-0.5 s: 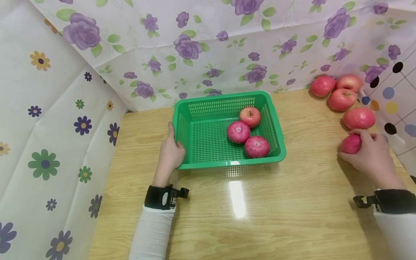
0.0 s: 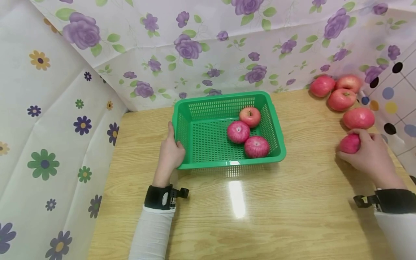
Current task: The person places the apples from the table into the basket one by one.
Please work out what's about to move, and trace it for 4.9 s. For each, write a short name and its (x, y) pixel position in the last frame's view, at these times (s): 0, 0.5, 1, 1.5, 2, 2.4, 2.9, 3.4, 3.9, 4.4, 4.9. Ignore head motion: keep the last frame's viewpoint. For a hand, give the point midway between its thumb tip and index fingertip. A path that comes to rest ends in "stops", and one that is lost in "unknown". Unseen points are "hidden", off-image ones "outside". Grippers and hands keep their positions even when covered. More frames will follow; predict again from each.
dark pink striped apple: (352, 144) (349, 139) (319, 116) (259, 127) (235, 141) (226, 148) stops
right hand: (337, 143) (333, 137) (307, 114) (249, 126) (222, 143) (212, 149) (214, 151) (212, 150) (213, 150) (215, 149) (241, 142)

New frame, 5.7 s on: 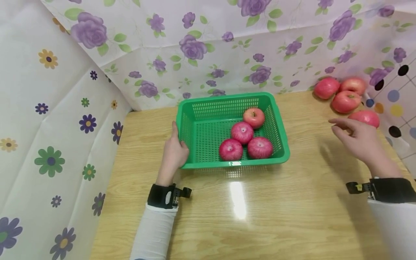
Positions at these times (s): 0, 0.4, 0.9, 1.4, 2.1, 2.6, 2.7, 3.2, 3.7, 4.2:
red apple: (363, 119) (363, 119) (361, 122) (362, 126) (365, 138) (363, 138) (362, 138) (341, 127) (301, 105) (246, 110)
right hand: (325, 125) (354, 122) (352, 110) (353, 121) (349, 137) (347, 135) (346, 135) (323, 121) (285, 101) (236, 111)

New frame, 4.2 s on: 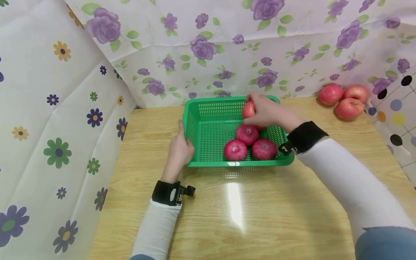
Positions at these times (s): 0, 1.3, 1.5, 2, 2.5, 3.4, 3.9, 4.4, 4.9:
red apple: (254, 111) (230, 122) stops
right hand: (243, 113) (220, 126) (220, 125) (220, 123) (220, 121) (253, 106) (292, 103) (337, 99) (344, 103)

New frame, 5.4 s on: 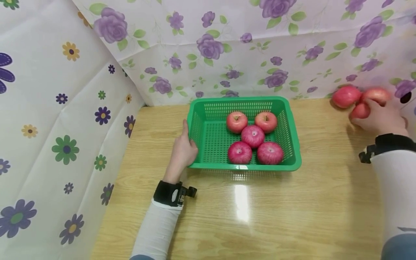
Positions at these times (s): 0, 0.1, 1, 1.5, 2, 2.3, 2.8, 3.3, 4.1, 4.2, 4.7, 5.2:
red apple: (364, 114) (365, 116) (364, 124) (364, 126) (357, 121) (343, 107) (270, 115) (229, 125) (223, 128) (222, 130) (221, 134) (221, 137)
right hand: (354, 109) (355, 111) (356, 122) (355, 122) (347, 114) (329, 102) (260, 115) (220, 127) (213, 130) (212, 131) (212, 135) (213, 140)

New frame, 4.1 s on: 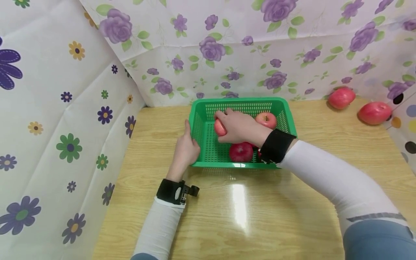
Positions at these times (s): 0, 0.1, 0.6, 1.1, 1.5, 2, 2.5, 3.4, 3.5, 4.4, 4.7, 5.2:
red apple: (225, 127) (224, 129) (223, 133) (222, 137) (224, 137) stops
right hand: (215, 129) (214, 131) (213, 135) (214, 139) (216, 140) (215, 141) (216, 134) (283, 117) (292, 116) (327, 120) (342, 117) (368, 113)

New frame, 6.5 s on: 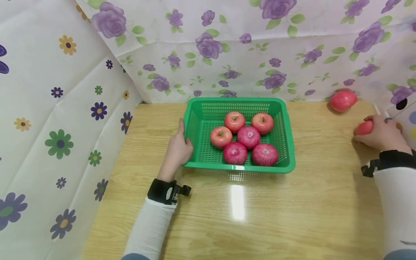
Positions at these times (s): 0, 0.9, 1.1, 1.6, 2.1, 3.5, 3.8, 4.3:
red apple: (369, 129) (356, 125) (349, 122) (328, 116) (302, 111) (214, 117) (207, 116) (204, 122)
right hand: (355, 129) (339, 124) (332, 119) (312, 114) (289, 112) (208, 121) (201, 117) (199, 122)

